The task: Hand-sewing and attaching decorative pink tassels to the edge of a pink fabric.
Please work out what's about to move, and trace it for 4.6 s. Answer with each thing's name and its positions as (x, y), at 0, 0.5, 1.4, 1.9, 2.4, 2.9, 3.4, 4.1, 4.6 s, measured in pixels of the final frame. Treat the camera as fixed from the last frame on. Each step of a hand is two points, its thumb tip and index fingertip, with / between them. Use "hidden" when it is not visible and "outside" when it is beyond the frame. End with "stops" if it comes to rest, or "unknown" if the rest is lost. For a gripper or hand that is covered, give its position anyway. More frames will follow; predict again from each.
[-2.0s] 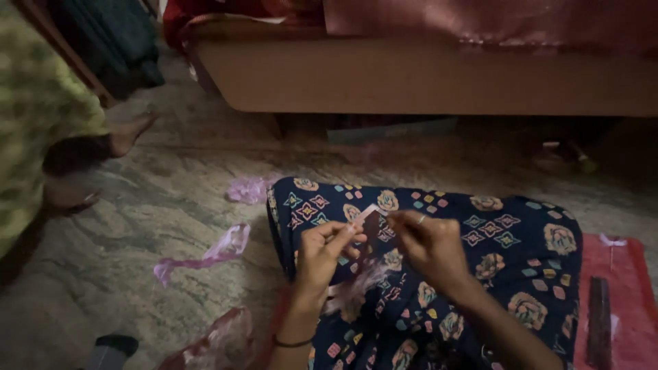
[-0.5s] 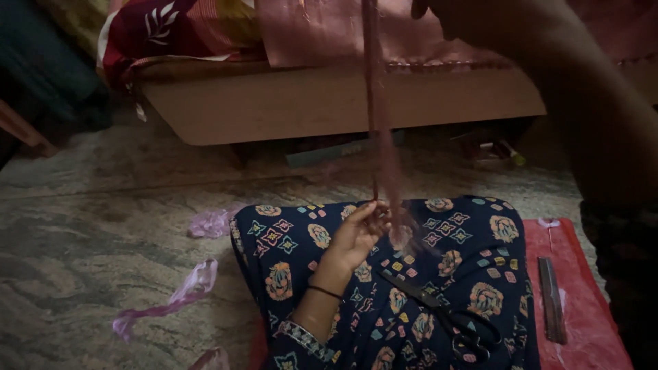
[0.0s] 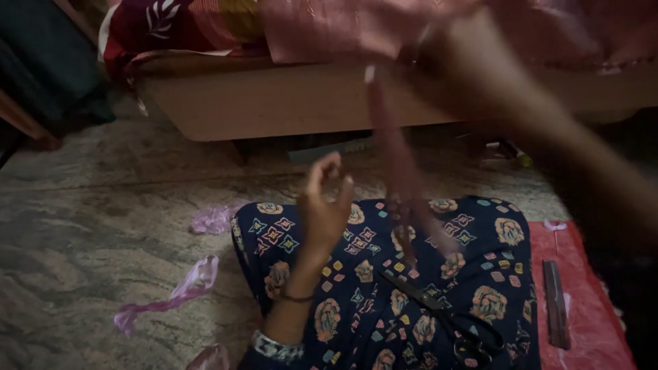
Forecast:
pink thread bundle: (396, 159) (384, 256) (572, 144) (447, 278) (453, 286) (473, 276) (466, 267) (466, 266) (473, 267)
dark comb: (556, 304) hidden hidden (522, 259) (542, 275) (544, 251) (528, 248) (543, 223) (530, 223)
left hand: (349, 182)/(341, 163) (383, 223)/(384, 219) (573, 99)/(577, 104) (402, 276)/(410, 270) (380, 283)/(379, 276) (412, 280)/(410, 278) (419, 263)/(418, 258) (402, 270)/(400, 267) (402, 272)/(402, 270)
right hand: (399, 67)/(404, 70) (409, 222)/(405, 210) unknown

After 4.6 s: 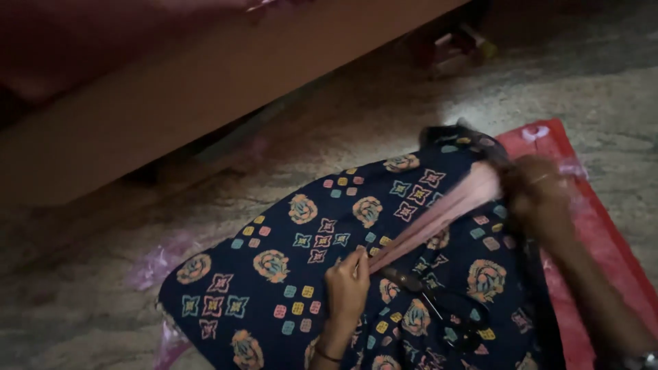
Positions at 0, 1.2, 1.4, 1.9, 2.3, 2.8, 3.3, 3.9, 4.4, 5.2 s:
pink thread bundle: (437, 218) (430, 218) (418, 224) (424, 220) (430, 217) (423, 221) (432, 219) (428, 219) (407, 207) (234, 93)
dark comb: (488, 149) (490, 154) (464, 171) (481, 164) (508, 150) (500, 166) (526, 146) (539, 157) hidden hidden
left hand: (362, 253)/(362, 248) (355, 260)/(354, 257) (353, 261)/(354, 256) (355, 263)/(354, 260) (355, 264)/(355, 262) (355, 264)/(354, 259) (357, 265)/(354, 259) (357, 266)/(355, 263) (335, 188)/(343, 180) (254, 90)/(245, 82)
right hand: (522, 178)/(515, 166) (504, 180)/(499, 161) (497, 178)/(493, 160) (503, 185)/(500, 167) (524, 178)/(524, 165) (523, 198)/(525, 177) (531, 174)/(531, 157) (547, 180)/(548, 166) (466, 186)/(468, 167) (309, 64)/(301, 63)

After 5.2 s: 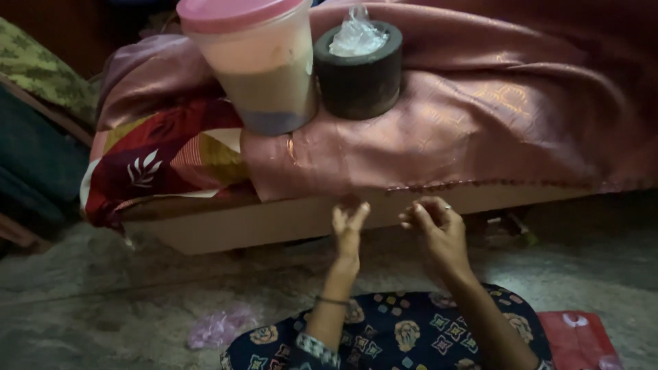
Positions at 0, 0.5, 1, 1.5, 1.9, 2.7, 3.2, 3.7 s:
left hand: (366, 209)/(358, 201) (374, 199)/(376, 199) (372, 202)/(376, 204) (370, 205)/(374, 207) (372, 205)/(375, 210) (379, 207)/(382, 210) (396, 213)/(400, 203) (394, 207)/(404, 206)
right hand: (414, 209)/(408, 207) (391, 222)/(389, 219) (388, 218)/(386, 214) (392, 219)/(389, 214) (388, 222)/(386, 219) (390, 211)/(395, 197) (403, 202)/(402, 201) (402, 194)/(399, 191)

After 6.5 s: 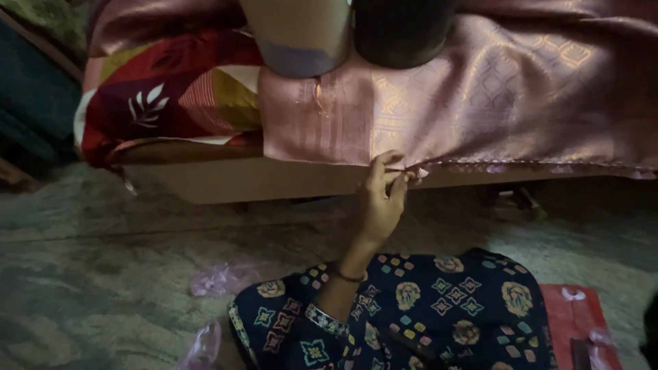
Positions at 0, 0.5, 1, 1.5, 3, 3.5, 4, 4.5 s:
pink thread bundle: (396, 172) (401, 232) (392, 195) (411, 200) (404, 197) (403, 205) (397, 209) (405, 207)
dark comb: (580, 356) (580, 356) (580, 356) (580, 356) (447, 181) (439, 176) (435, 256) (411, 320)
left hand: (406, 174)/(403, 153) (396, 174)/(387, 178) (398, 185)/(391, 180) (416, 175)/(425, 175) (397, 161)/(407, 167) (402, 170)/(407, 164) (406, 177)/(416, 177) (401, 188)/(398, 181)

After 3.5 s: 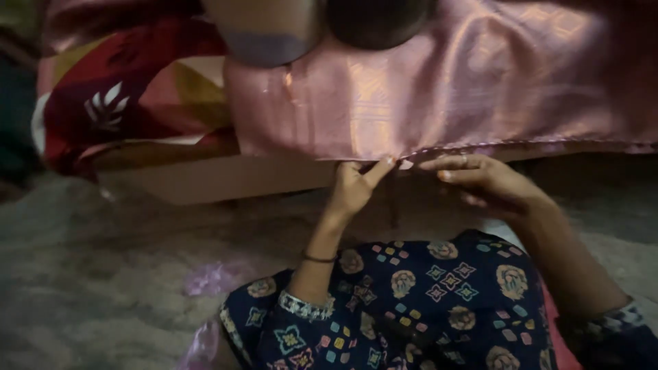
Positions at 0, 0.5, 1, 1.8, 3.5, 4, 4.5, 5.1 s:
pink thread bundle: (393, 195) (387, 200) (396, 197) (395, 174) (394, 167) (397, 173) (394, 172) (391, 202)
dark comb: (427, 164) (429, 243) (408, 311) stops
left hand: (390, 159)/(394, 152) (395, 165)/(405, 164) (389, 178)/(387, 170) (394, 165)/(397, 161) (393, 164)/(395, 160) (399, 166)/(400, 159) (395, 166)/(396, 160) (395, 171)/(402, 168)
right hand: (445, 177)/(427, 168) (446, 242)/(439, 233) (396, 160)/(388, 167) (415, 168)/(421, 158) (411, 343)/(393, 341) (621, 284)/(592, 273) unknown

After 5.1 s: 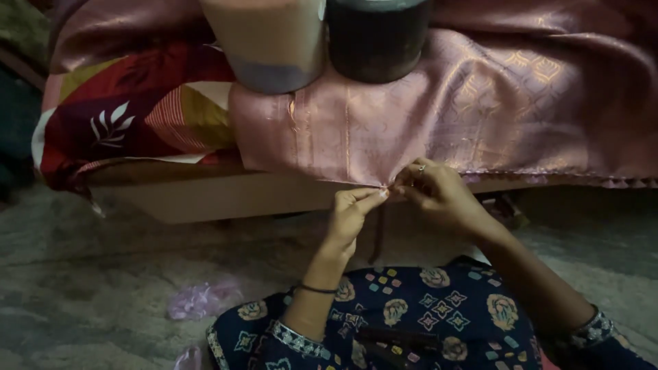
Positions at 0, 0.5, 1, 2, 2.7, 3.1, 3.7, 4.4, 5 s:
pink thread bundle: (379, 224) (376, 203) (373, 207) (365, 208) (378, 216) (366, 214) (366, 219) (369, 219) (367, 198)
left hand: (384, 195)/(390, 192) (377, 194)/(375, 191) (372, 201)/(369, 194) (368, 198)/(361, 192) (368, 206)/(365, 201) (365, 204)/(363, 200) (367, 204)/(362, 196) (370, 199)/(367, 204) (369, 207)/(371, 194)
right hand: (400, 193)/(396, 189) (387, 167)/(381, 163) (360, 194)/(351, 181) (356, 192)/(346, 181) (370, 200)/(360, 191) (371, 201)/(365, 189) (373, 209)/(366, 194) (383, 192)/(381, 188) (378, 189)/(375, 188)

